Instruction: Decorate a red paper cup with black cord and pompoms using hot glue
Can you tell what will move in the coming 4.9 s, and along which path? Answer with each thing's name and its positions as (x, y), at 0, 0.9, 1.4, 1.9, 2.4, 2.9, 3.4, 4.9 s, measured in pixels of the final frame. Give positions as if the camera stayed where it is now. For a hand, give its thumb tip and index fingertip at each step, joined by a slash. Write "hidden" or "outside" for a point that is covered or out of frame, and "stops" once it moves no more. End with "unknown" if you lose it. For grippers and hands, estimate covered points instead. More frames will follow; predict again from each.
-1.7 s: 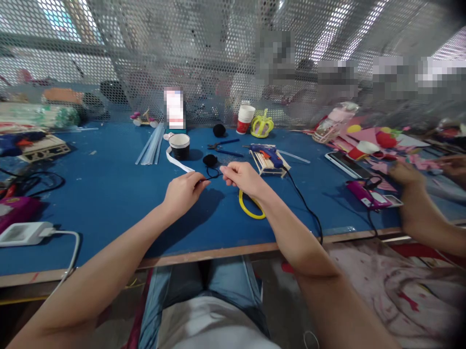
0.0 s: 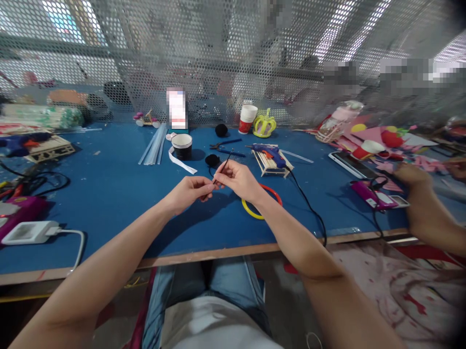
short black cord piece: (216, 176) (223, 178) (211, 174) (213, 176) (216, 190) (222, 183) (216, 177) (217, 182)
left hand: (217, 187)/(214, 192) (221, 200)/(229, 196) (202, 169)/(209, 176) (191, 158)/(199, 168) (201, 167)/(204, 172) (214, 167)/(212, 172) (202, 161)/(201, 168) (204, 163)/(204, 170)
right hand: (212, 175)/(218, 175) (223, 164)/(221, 163) (229, 156)/(221, 160) (234, 156)/(230, 163) (231, 171)/(231, 177) (239, 159)/(236, 166) (232, 159)/(228, 166) (229, 159)/(229, 168)

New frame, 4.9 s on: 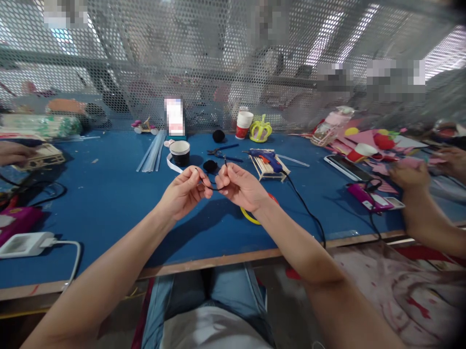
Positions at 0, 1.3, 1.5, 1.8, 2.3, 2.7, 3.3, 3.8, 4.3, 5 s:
short black cord piece: (214, 189) (219, 184) (219, 184) (218, 183) (217, 170) (216, 176) (221, 177) (218, 184) (218, 178) (212, 175)
left hand: (202, 170)/(202, 177) (210, 184)/(213, 183) (210, 184)/(212, 178) (209, 184)/(210, 180) (206, 180)/(205, 187) (210, 178)/(213, 185) (212, 186)/(206, 189) (212, 192)/(212, 197) (213, 186)/(208, 188) (203, 183)/(204, 184)
right hand: (226, 166)/(226, 174) (216, 177)/(215, 192) (217, 178)/(217, 190) (217, 178)/(220, 190) (223, 169)/(221, 179) (220, 177)/(220, 183) (227, 172)/(224, 184) (225, 184)/(225, 192) (225, 177)/(226, 187) (219, 179)/(219, 186)

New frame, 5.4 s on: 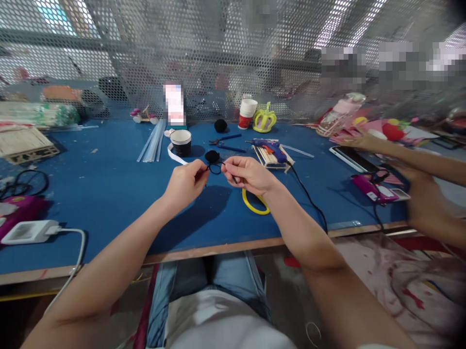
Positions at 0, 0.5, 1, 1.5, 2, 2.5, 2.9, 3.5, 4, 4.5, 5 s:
short black cord piece: (216, 164) (216, 162) (221, 166) (220, 163) (219, 167) (220, 170) (223, 169) (228, 174) (225, 176) (216, 168) (223, 166)
left hand: (208, 173)/(207, 175) (213, 173)/(205, 176) (213, 175)/(211, 179) (215, 179)/(211, 180) (217, 177)/(212, 182) (216, 178)/(213, 175) (211, 170)/(211, 164) (225, 190)/(226, 185) (223, 188)/(220, 185) (211, 171)/(207, 168) (210, 169)/(204, 163)
right hand: (224, 167)/(224, 172) (226, 166)/(223, 168) (220, 169)/(219, 170) (221, 165)/(220, 168) (220, 169)/(215, 164) (221, 168)/(220, 174) (221, 164)/(223, 170) (224, 158)/(223, 161) (221, 162)/(222, 166) (219, 170)/(217, 171) (224, 164)/(223, 167)

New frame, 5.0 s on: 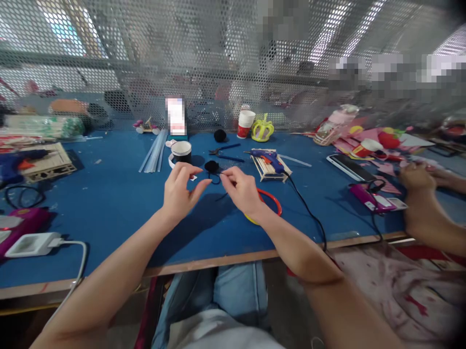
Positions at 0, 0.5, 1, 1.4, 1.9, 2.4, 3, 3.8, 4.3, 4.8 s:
short black cord piece: (221, 177) (220, 188) (214, 192) (215, 199) (215, 192) (214, 192) (204, 174) (212, 174) (204, 173) (202, 171)
blue hot glue gun: (269, 158) (269, 158) (269, 158) (269, 158) (269, 158) (269, 158) (267, 149) (265, 139) (248, 167) (242, 171)
left hand: (209, 181)/(203, 175) (213, 186)/(212, 185) (201, 174)/(202, 177) (207, 179)/(206, 185) (201, 175)/(201, 180) (199, 171)/(207, 175) (207, 175)/(204, 178) (217, 177)/(218, 177) (207, 175)/(208, 176) (204, 174)/(204, 174)
right hand: (222, 175)/(222, 178) (223, 169)/(220, 173) (225, 167)/(225, 176) (227, 177)/(229, 184) (227, 169)/(229, 178) (226, 168)/(229, 174) (251, 140)/(250, 147) (262, 156)/(264, 151) (239, 176)/(239, 177) (236, 181)/(235, 181)

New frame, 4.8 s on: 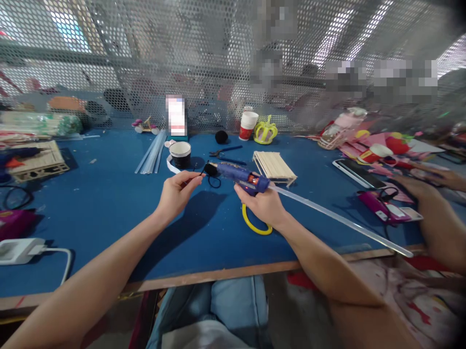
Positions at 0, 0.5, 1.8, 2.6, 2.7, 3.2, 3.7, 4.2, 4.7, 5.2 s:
short black cord piece: (200, 174) (201, 176) (203, 177) (203, 177) (203, 177) (202, 180) (203, 192) (198, 190) (199, 194) (191, 177)
blue hot glue gun: (244, 176) (244, 179) (245, 178) (246, 181) (244, 182) (252, 179) (252, 179) (251, 179) (251, 179) (255, 175)
left hand: (202, 178)/(203, 178) (204, 179)/(205, 180) (204, 180)/(206, 180) (204, 181)/(206, 181) (204, 180)/(206, 181) (204, 178)/(207, 180) (206, 178)/(207, 182) (202, 176)/(204, 179) (203, 179)/(206, 182) (187, 166)/(191, 168)
right hand: (236, 186)/(236, 186) (236, 188)/(236, 188) (239, 188)/(237, 186) (238, 190)/(238, 190) (237, 192)/(237, 191) (239, 190)/(240, 192) (238, 191)/(240, 193) (238, 190)/(241, 195) (239, 191)/(242, 196) (241, 186)/(244, 191)

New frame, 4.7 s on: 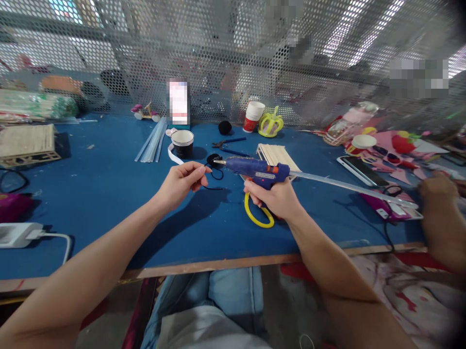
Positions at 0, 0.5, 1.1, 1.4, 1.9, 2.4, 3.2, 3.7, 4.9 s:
short black cord piece: (203, 184) (195, 167) (199, 170) stops
left hand: (207, 169)/(210, 173) (191, 155)/(195, 157) (193, 162)/(197, 160) (192, 162)/(197, 161) unknown

